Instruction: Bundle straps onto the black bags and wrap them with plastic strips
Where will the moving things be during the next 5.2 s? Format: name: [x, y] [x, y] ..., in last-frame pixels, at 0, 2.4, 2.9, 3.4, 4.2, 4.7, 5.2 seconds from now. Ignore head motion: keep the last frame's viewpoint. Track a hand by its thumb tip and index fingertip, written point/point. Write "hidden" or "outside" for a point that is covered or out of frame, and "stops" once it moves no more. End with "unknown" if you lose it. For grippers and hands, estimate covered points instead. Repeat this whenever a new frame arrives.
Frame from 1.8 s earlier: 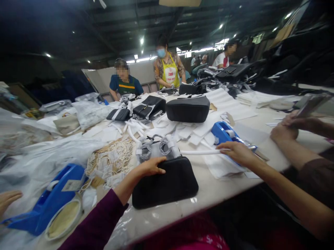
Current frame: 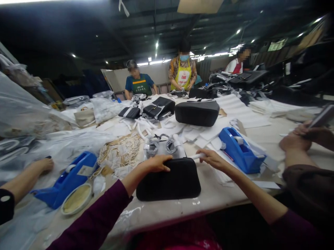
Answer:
black bag with coiled straps: hidden hidden [169, 177] [163, 165] [166, 167] [167, 174] [166, 173]
right hand: [200, 159]/[198, 160] [123, 141]/[111, 130] [172, 176]/[162, 163] [169, 175]/[162, 172] [173, 173]/[166, 167] [169, 169]/[163, 165] [169, 167]/[163, 163]

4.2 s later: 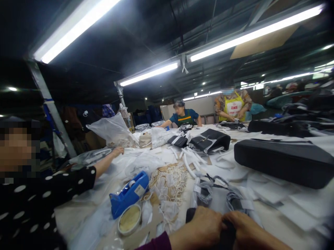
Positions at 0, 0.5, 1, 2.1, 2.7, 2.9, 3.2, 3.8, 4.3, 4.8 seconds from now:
black bag with coiled straps: [224, 226] [228, 241] [227, 238] [227, 231] [228, 230] [225, 230] [221, 227] [222, 230] [223, 231] [224, 227]
left hand: [223, 228]/[218, 223] [219, 218]/[218, 222] [219, 184]/[222, 184] [218, 178]/[220, 179] [211, 171]/[216, 172] [218, 180]/[222, 183] [222, 182]/[225, 186] stops
right hand: [239, 246]/[224, 227] [232, 233]/[221, 220] [232, 229]/[221, 217] [233, 229]/[219, 212] [232, 229]/[219, 212] [231, 230]/[220, 214] [231, 234]/[222, 214] [229, 229]/[225, 219] outside outside

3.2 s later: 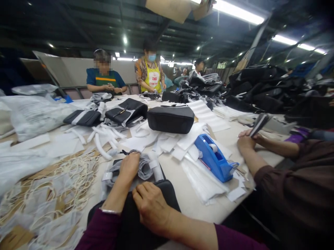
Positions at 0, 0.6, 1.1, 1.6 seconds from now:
black bag with coiled straps: [133, 205] [134, 206] [138, 203] [139, 198]
right hand: [140, 207]/[133, 194] [139, 204]/[135, 197] [213, 195]/[210, 207] [224, 194]/[216, 204]

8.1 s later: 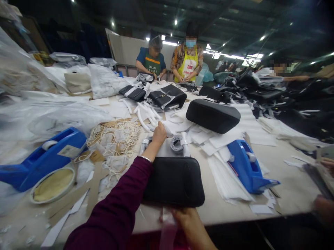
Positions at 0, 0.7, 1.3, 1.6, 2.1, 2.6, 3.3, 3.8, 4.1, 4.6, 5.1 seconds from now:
black bag with coiled straps: [170, 174] [170, 175] [170, 175] [170, 175] [170, 175] [170, 175] [166, 174] [165, 175] [165, 175] [162, 177] [164, 174]
translucent plastic strip: [168, 221] [169, 130] [161, 137] [163, 157] [164, 168] [167, 160] [166, 177] [162, 194] [160, 196] [161, 187] [162, 183]
left hand: [162, 127]/[163, 125] [166, 125]/[167, 125] [161, 121]/[166, 122] [170, 135]/[173, 136] [171, 137]/[174, 138] [170, 130]/[175, 130] [161, 185]/[171, 179] [161, 194]/[169, 184] [161, 193]/[169, 183] [157, 190]/[164, 188] [157, 185]/[165, 175]

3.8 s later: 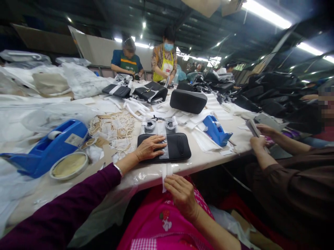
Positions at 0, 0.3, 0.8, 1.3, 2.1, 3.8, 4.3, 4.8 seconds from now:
translucent plastic strip: [164, 149] [163, 151] [162, 147] [162, 147] [164, 148] hidden [164, 140] [163, 145]
left hand: [164, 153]/[168, 146] [163, 153]/[167, 146] [160, 151]/[165, 149] [159, 148]/[164, 140] [161, 150]/[166, 141] unknown
right hand: [171, 186]/[163, 186] [168, 190]/[160, 191] [163, 136]/[161, 140] [163, 136]/[163, 138] [163, 137]/[163, 137] [238, 130]/[238, 131] [228, 138]/[227, 140] [165, 134]/[163, 137]

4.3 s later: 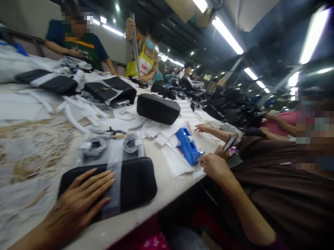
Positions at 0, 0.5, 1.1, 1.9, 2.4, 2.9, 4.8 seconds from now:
translucent plastic strip: [113, 181] [110, 193] [110, 194] [110, 192] [111, 183] [111, 183] hidden
left hand: [107, 197]/[118, 183] [107, 201]/[111, 179] [107, 200]/[113, 183] [107, 200]/[117, 181] [77, 175]/[75, 156] [79, 175]/[71, 168] unknown
right hand: [202, 163]/[201, 166] [118, 168]/[115, 174] [100, 171]/[105, 171] [113, 178]/[111, 162] [142, 160]/[149, 151] [140, 164]/[140, 165] unknown

